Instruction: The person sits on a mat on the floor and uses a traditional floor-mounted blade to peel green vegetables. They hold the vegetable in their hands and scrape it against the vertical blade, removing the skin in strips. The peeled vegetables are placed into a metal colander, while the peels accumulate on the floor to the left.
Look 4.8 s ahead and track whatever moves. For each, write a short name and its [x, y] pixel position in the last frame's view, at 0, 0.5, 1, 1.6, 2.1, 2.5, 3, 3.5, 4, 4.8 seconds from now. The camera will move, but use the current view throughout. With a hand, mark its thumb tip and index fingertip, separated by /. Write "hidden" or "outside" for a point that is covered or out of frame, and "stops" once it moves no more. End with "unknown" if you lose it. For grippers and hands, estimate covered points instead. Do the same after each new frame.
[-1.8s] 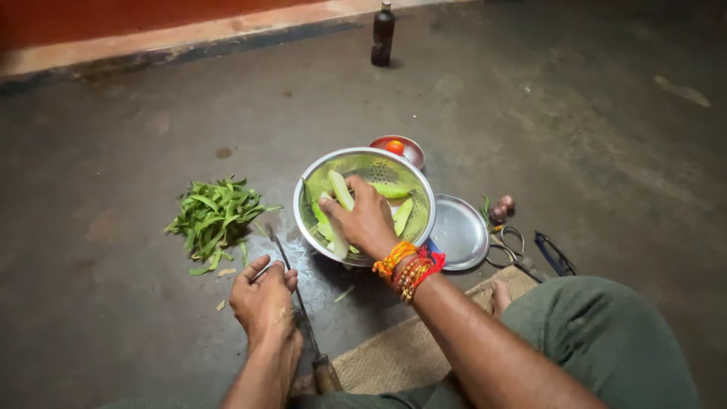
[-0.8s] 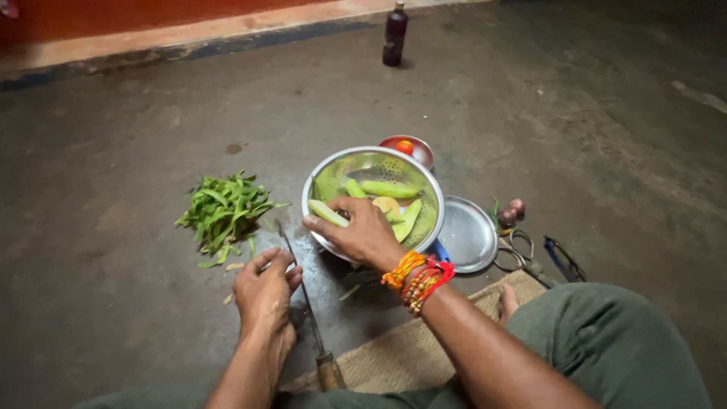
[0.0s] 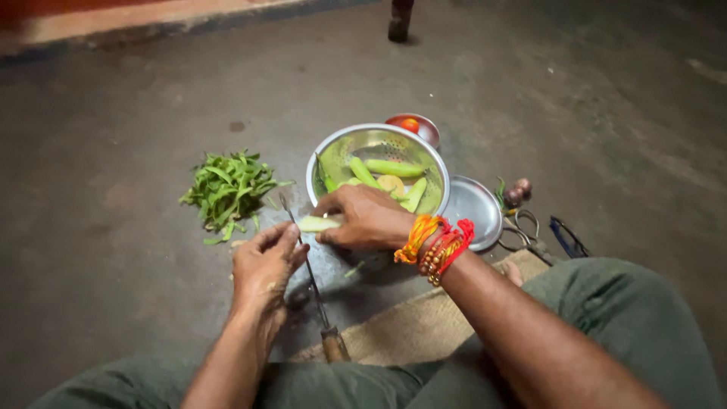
pale green peeled gourd half: [320, 224] [319, 232] [321, 216] [318, 209] [318, 208] [317, 205] [316, 205] [319, 200] [315, 209] [313, 209]
left hand: [293, 228]/[292, 225] [297, 235]/[297, 228] [293, 233]/[294, 225] [291, 231]/[288, 217] [296, 235]/[287, 214] [298, 233]/[287, 215] [294, 229]/[285, 213] [293, 224]/[286, 207] [299, 234]/[290, 216] [295, 231]/[287, 215]
right hand: [323, 240]/[320, 216] [322, 250]/[318, 224] [318, 230]/[321, 205] [317, 217]/[318, 186] [318, 207]/[324, 176] [313, 217]/[318, 174] [310, 216]/[318, 177] [312, 210]/[323, 174] [311, 219]/[314, 182] [307, 218]/[315, 183]

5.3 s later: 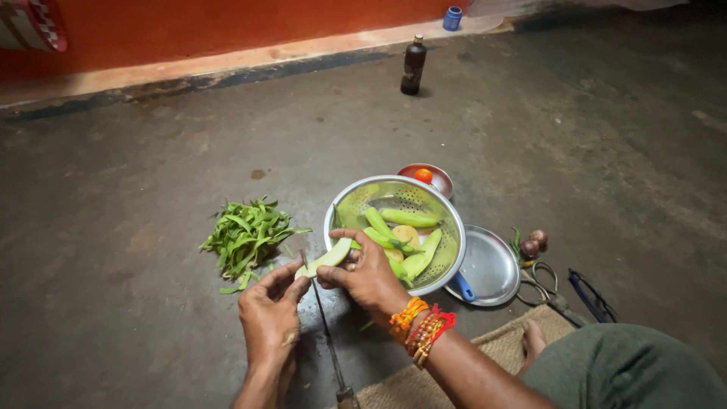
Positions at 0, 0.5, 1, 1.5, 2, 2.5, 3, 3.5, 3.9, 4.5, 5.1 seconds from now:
pale green peeled gourd half: [326, 259] [326, 258] [322, 265] [320, 260] [319, 265] [316, 267] [314, 262] [310, 274] [308, 273] [307, 269] [305, 274]
right hand: [322, 270]/[331, 235] [324, 266]/[332, 235] [325, 271]/[325, 241] [323, 268]/[328, 237] [326, 272]/[327, 242] [324, 271]/[321, 244] [324, 264]/[325, 236] [326, 272]/[320, 250] [322, 272]/[318, 248] [324, 266]/[321, 245] [323, 271]/[317, 252]

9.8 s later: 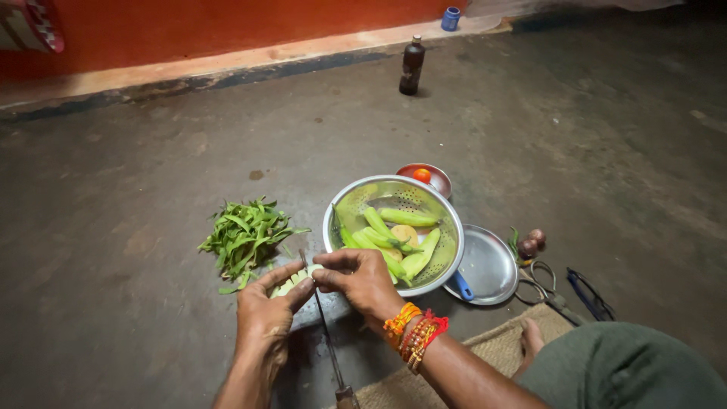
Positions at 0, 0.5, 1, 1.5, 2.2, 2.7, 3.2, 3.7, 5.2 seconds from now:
pale green peeled gourd half: [295, 279] [293, 284] [292, 280] [293, 275] [321, 293] [357, 247] [356, 224] stops
pale green peeled gourd half: [385, 272] [385, 272] [385, 272] [385, 272] [385, 272] [385, 272] [385, 272] [359, 264] [326, 268]
left hand: [312, 283]/[300, 265] [311, 285]/[301, 266] [309, 280]/[300, 263] [308, 275]/[301, 259] [318, 279]/[316, 275] [328, 221]/[351, 226] [322, 229]/[337, 222] [312, 267]/[335, 259] [315, 282]/[300, 271]
right hand: [319, 273]/[317, 263] [316, 277]/[311, 264] [318, 272]/[311, 259] [316, 268]/[314, 256] [326, 275]/[321, 267] [361, 236]/[358, 224] [374, 239]/[372, 226] [372, 265]/[366, 254] [334, 267]/[330, 261]

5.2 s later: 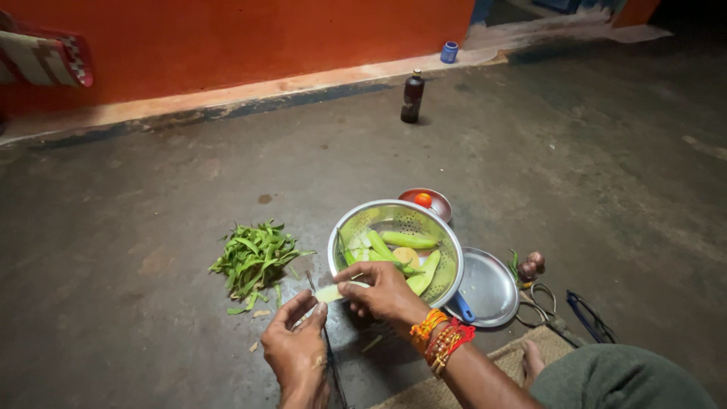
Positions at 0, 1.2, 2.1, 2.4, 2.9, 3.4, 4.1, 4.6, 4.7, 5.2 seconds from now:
right hand: [341, 290]/[337, 284] [330, 298]/[329, 280] [331, 296]/[332, 280] [329, 300]/[329, 283] [327, 296]/[327, 280] [328, 301]/[327, 284] [325, 301]/[323, 286] [326, 294]/[325, 279] [326, 294]/[327, 276] [328, 302]/[327, 286]

